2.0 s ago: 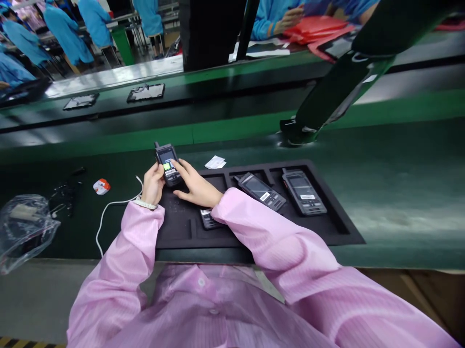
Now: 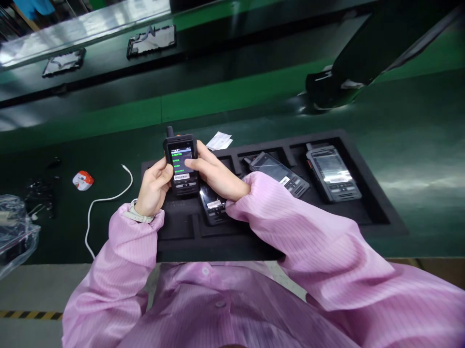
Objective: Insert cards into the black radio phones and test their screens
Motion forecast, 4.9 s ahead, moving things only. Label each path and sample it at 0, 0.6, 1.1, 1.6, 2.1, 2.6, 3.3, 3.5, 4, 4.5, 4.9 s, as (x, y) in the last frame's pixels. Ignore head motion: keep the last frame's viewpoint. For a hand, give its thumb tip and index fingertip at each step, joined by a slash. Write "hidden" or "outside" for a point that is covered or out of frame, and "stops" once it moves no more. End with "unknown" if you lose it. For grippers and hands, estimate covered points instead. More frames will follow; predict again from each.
right hand: (183, 161)/(177, 147) (180, 155)/(180, 152) (181, 153)/(180, 152) (181, 151)/(177, 150) (180, 159)/(178, 149) (183, 152)/(177, 150) (184, 150)/(176, 147) (185, 150)/(176, 148) (184, 151)/(176, 148) stops

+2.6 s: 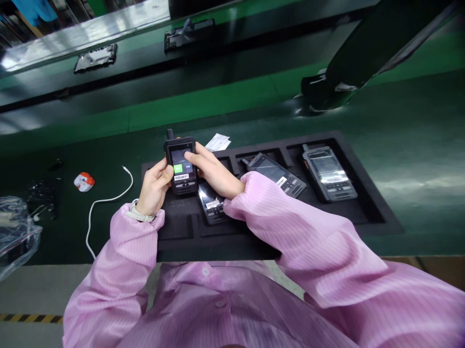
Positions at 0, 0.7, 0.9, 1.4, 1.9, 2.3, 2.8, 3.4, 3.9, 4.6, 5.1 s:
right hand: (182, 153)/(177, 151) (183, 151)/(175, 149) (184, 152)/(176, 150) (183, 152)/(176, 150) (182, 154)/(180, 153) (181, 155)/(181, 154) (174, 171)/(178, 152) (183, 158)/(180, 152) (182, 161)/(180, 152) (183, 160)/(178, 151) (187, 157)/(177, 150)

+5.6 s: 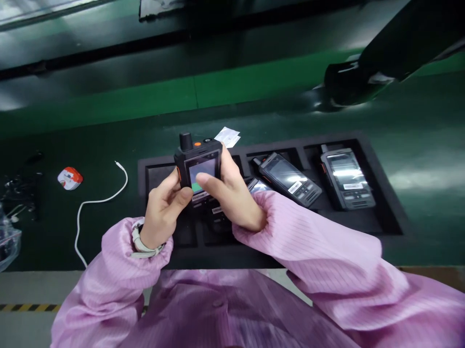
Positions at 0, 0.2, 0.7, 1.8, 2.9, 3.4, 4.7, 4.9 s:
left hand: (192, 189)/(194, 162) (186, 188)/(192, 160) (182, 183)/(193, 162) (182, 181)/(194, 164) (184, 176)/(195, 165) (184, 175)/(196, 163) stops
right hand: (192, 173)/(193, 158) (202, 171)/(193, 157) (198, 182)/(193, 153) (203, 178)/(190, 155) (190, 184)/(190, 150) (196, 181)/(190, 148) (196, 167)/(186, 149) (196, 167)/(188, 150)

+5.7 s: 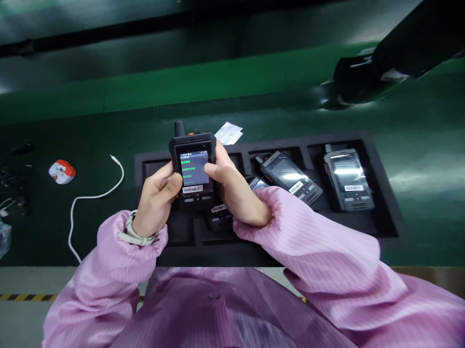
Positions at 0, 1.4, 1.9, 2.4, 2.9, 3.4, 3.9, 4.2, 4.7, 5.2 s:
black radio phone: (194, 169) (175, 159) (176, 159) (177, 160) (186, 167) stops
left hand: (183, 170)/(194, 159) (169, 154)/(176, 153) (171, 154)/(174, 159) (174, 157)/(174, 160) (181, 163)/(187, 156) stops
right hand: (201, 164)/(185, 139) (217, 165)/(218, 126) (224, 294)/(231, 277) unknown

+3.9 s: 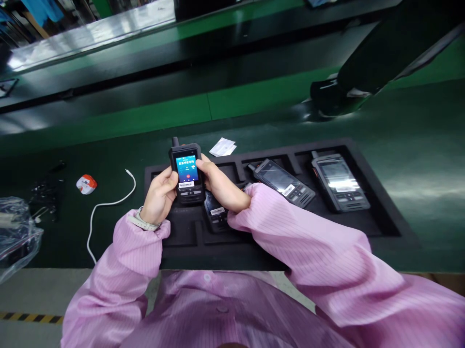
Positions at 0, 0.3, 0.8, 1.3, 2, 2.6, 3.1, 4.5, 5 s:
right hand: (192, 159)/(180, 158) (192, 161)/(180, 158) (192, 160)/(180, 158) (192, 158)/(179, 156) (194, 157)/(178, 154) (193, 158)/(178, 154) (194, 157)/(179, 155) (196, 151)/(176, 160) (195, 149)/(177, 159)

